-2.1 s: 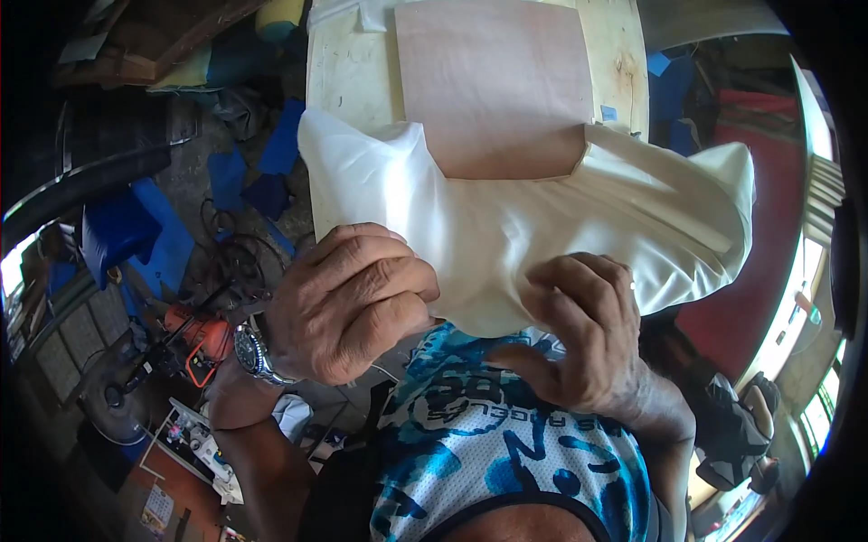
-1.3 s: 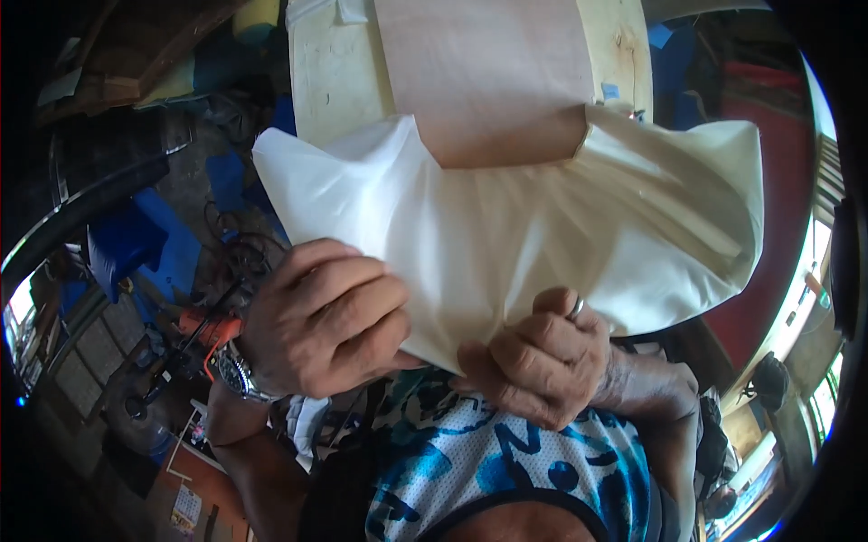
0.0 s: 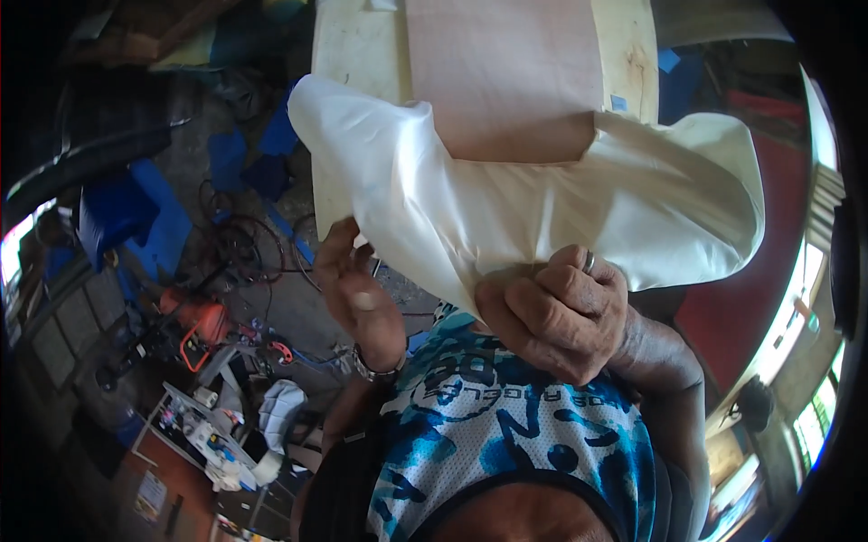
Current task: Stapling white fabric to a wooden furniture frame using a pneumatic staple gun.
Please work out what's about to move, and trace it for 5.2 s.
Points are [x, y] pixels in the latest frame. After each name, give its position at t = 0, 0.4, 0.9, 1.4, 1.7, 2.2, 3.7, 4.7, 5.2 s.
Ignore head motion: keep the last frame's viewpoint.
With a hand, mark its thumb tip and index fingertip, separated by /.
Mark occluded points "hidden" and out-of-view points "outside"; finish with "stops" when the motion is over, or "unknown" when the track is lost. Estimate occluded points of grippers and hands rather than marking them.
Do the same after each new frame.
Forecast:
white upholstery fabric: [515, 217] [527, 222] [548, 205] [579, 229] [574, 244] [577, 228] [613, 248] [588, 223] [595, 225]
left hand: [357, 297]/[335, 227] [305, 266]/[319, 248] [369, 235]/[400, 199] [426, 374]/[423, 227] [429, 289]/[460, 281] [488, 294]/[509, 280] [534, 354]/[551, 306] [376, 282]/[385, 289] [369, 299]/[361, 295]
right hand: [513, 319]/[490, 295] [504, 306]/[466, 280] [530, 275]/[520, 252] [524, 305]/[513, 291] [528, 338]/[528, 333] [540, 350]/[541, 298] [676, 288]/[699, 252] [712, 262]/[718, 250] [715, 284]/[732, 268]

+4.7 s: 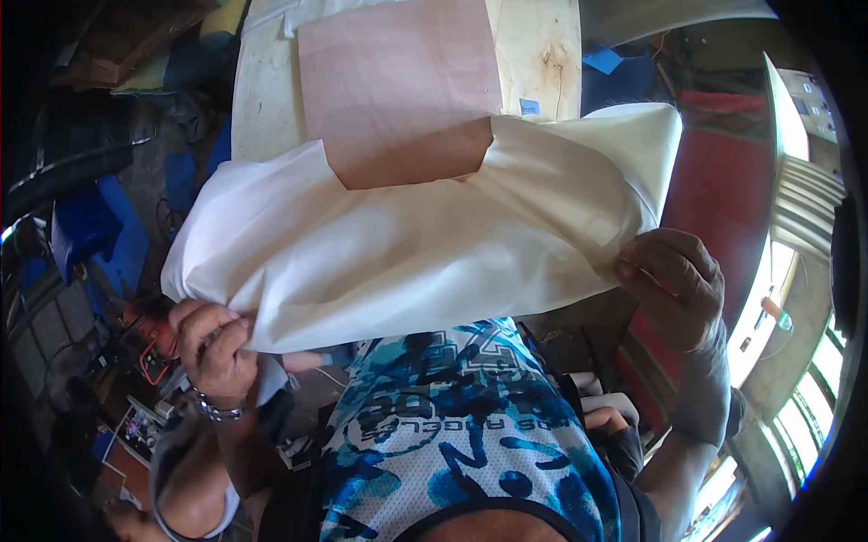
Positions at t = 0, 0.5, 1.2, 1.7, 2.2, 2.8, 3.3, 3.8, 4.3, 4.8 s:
left hand: [244, 315]/[242, 322] [219, 332]/[211, 329] [332, 359]/[330, 344] [362, 354]/[373, 338] [319, 346]/[328, 337] [402, 354]/[396, 284] [377, 340]/[396, 327] [394, 344]/[415, 334] [403, 351]/[426, 331] [416, 339]/[445, 313]
right hand: [624, 279]/[627, 265] [626, 307]/[645, 288] [552, 341]/[548, 300] [511, 352]/[500, 310] [519, 349]/[524, 329] [502, 333]/[498, 286] [511, 344]/[497, 318] [501, 339]/[489, 302] [476, 344]/[477, 305] [490, 340]/[472, 301]

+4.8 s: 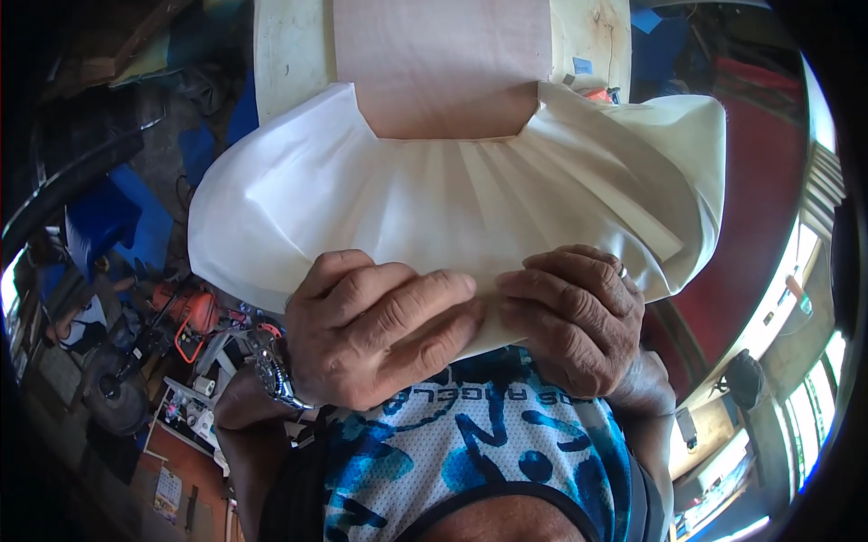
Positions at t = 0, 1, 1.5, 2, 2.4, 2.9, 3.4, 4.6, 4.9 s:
white upholstery fabric: [461, 224] [455, 232] [460, 261] [502, 290] [502, 281] [481, 278] [468, 231] [455, 230] [455, 240]
left hand: [445, 327]/[475, 304] [450, 378]/[456, 350] [449, 373]/[451, 345] [465, 430]/[495, 374] [462, 380]/[476, 321] [440, 344]/[447, 259] [436, 281]/[417, 234] [432, 285]/[391, 270] [441, 310]/[389, 266]
right hand: [520, 328]/[504, 292] [524, 348]/[509, 334] [515, 345]/[508, 351] [476, 287]/[533, 246] [521, 241]/[530, 251] [542, 265]/[541, 256] [496, 251]/[490, 232] [489, 211]/[474, 194] [473, 263]/[468, 259]

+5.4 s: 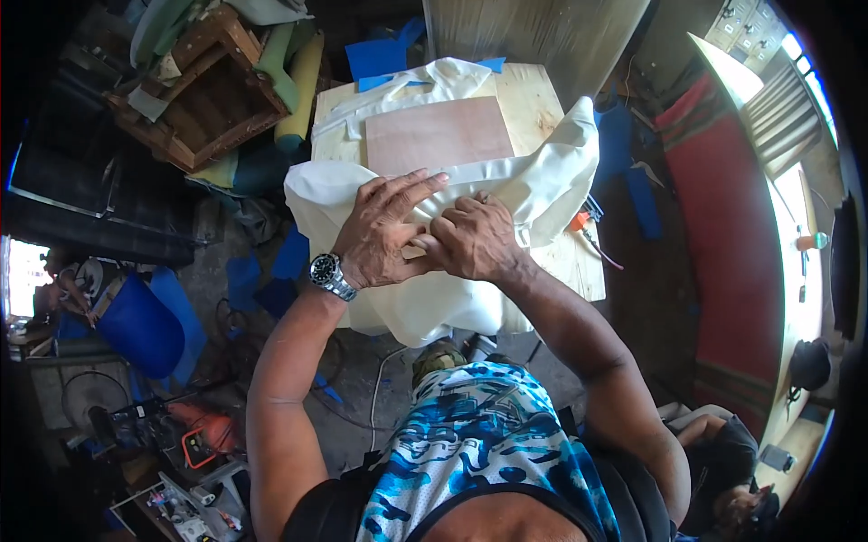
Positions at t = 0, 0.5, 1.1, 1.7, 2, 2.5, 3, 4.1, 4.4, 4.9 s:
white upholstery fabric: [454, 203] [455, 200] [454, 199] [459, 220] [479, 226] [483, 227] [479, 222] [451, 232] stops
orange pneumatic staple gun: [585, 215] [585, 215] [585, 215] [585, 215] [585, 215] [593, 209] [612, 232] [512, 278] [511, 277] [509, 270]
left hand: [441, 260]/[418, 241] [421, 182]/[427, 154] [457, 195]/[431, 173] [449, 198]/[420, 179] [453, 211]/[433, 185] [450, 225]/[429, 196] [460, 211]/[424, 193] [468, 193]/[445, 166] stops
right hand: [425, 244]/[444, 237] [418, 231]/[435, 232] [407, 239]/[415, 225] [452, 289]/[461, 280] [574, 235]/[587, 220] [562, 217]/[566, 209] [600, 256]/[599, 258] [482, 298]/[493, 280] [478, 295]/[490, 275] [474, 289]/[488, 271]

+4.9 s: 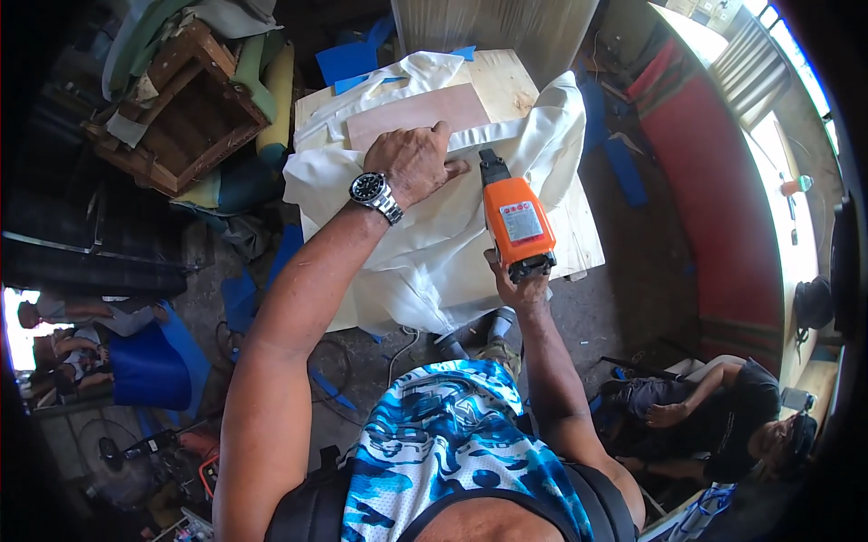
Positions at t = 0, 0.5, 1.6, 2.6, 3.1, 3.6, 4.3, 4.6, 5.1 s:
white upholstery fabric: [448, 210] [444, 210] [466, 196] [466, 196] [473, 132] [465, 155] [452, 156] [451, 159] [426, 161]
orange pneumatic staple gun: [517, 221] [498, 223] [603, 265] [573, 195] hidden hidden hidden hidden hidden
left hand: [460, 164]/[434, 142] [458, 165]/[433, 139] [453, 99]/[447, 84] [243, 196]/[224, 195] [297, 163]/[282, 154] [302, 159]/[294, 151] [311, 157]/[301, 148] [275, 165]/[268, 153] [246, 215]/[292, 230]
right hand: [481, 258]/[491, 238] [468, 260]/[479, 244] [587, 294]/[608, 273] [557, 212]/[557, 199] [613, 152]/[607, 139] [641, 109]/[635, 119] [586, 98]/[605, 103] [601, 112]/[609, 114] [531, 137]/[536, 124]

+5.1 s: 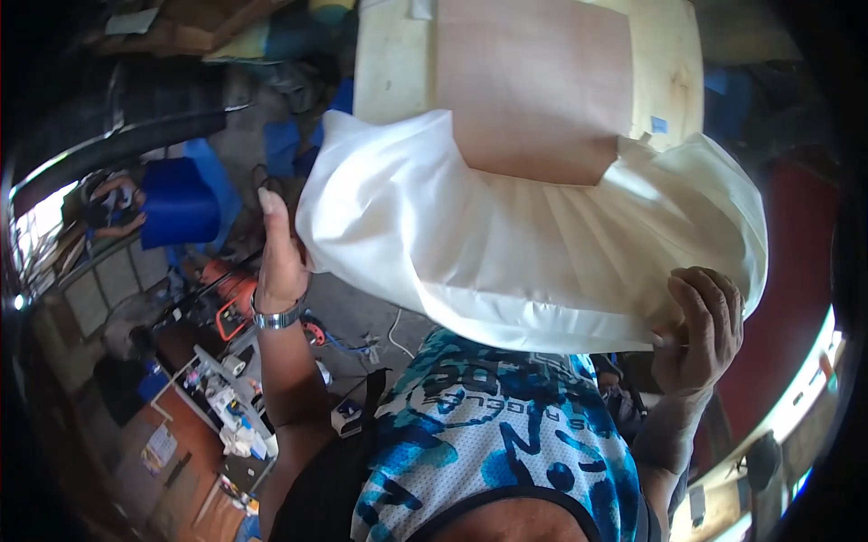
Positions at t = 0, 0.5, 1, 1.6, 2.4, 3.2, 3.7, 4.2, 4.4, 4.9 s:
white upholstery fabric: [522, 244] [554, 231] [534, 230] [419, 272] [455, 220] [469, 204] [440, 211] [447, 212] [446, 208] [441, 204]
left hand: [261, 194]/[327, 184] [256, 207]/[282, 187] [308, 225]/[316, 235] [327, 332]/[299, 253] [350, 251]/[353, 221] [353, 277]/[364, 251] [337, 269]/[338, 262] [366, 284]/[393, 252] [356, 272]/[394, 263] [340, 283]/[352, 274]
right hand: [663, 319]/[688, 279] [658, 301]/[687, 265] [399, 353]/[412, 304] [375, 346]/[357, 317] [393, 315]/[393, 264] [375, 308]/[380, 261] [373, 324]/[370, 288] [372, 315]/[375, 278] [383, 332]/[394, 296] [396, 322]/[393, 298]

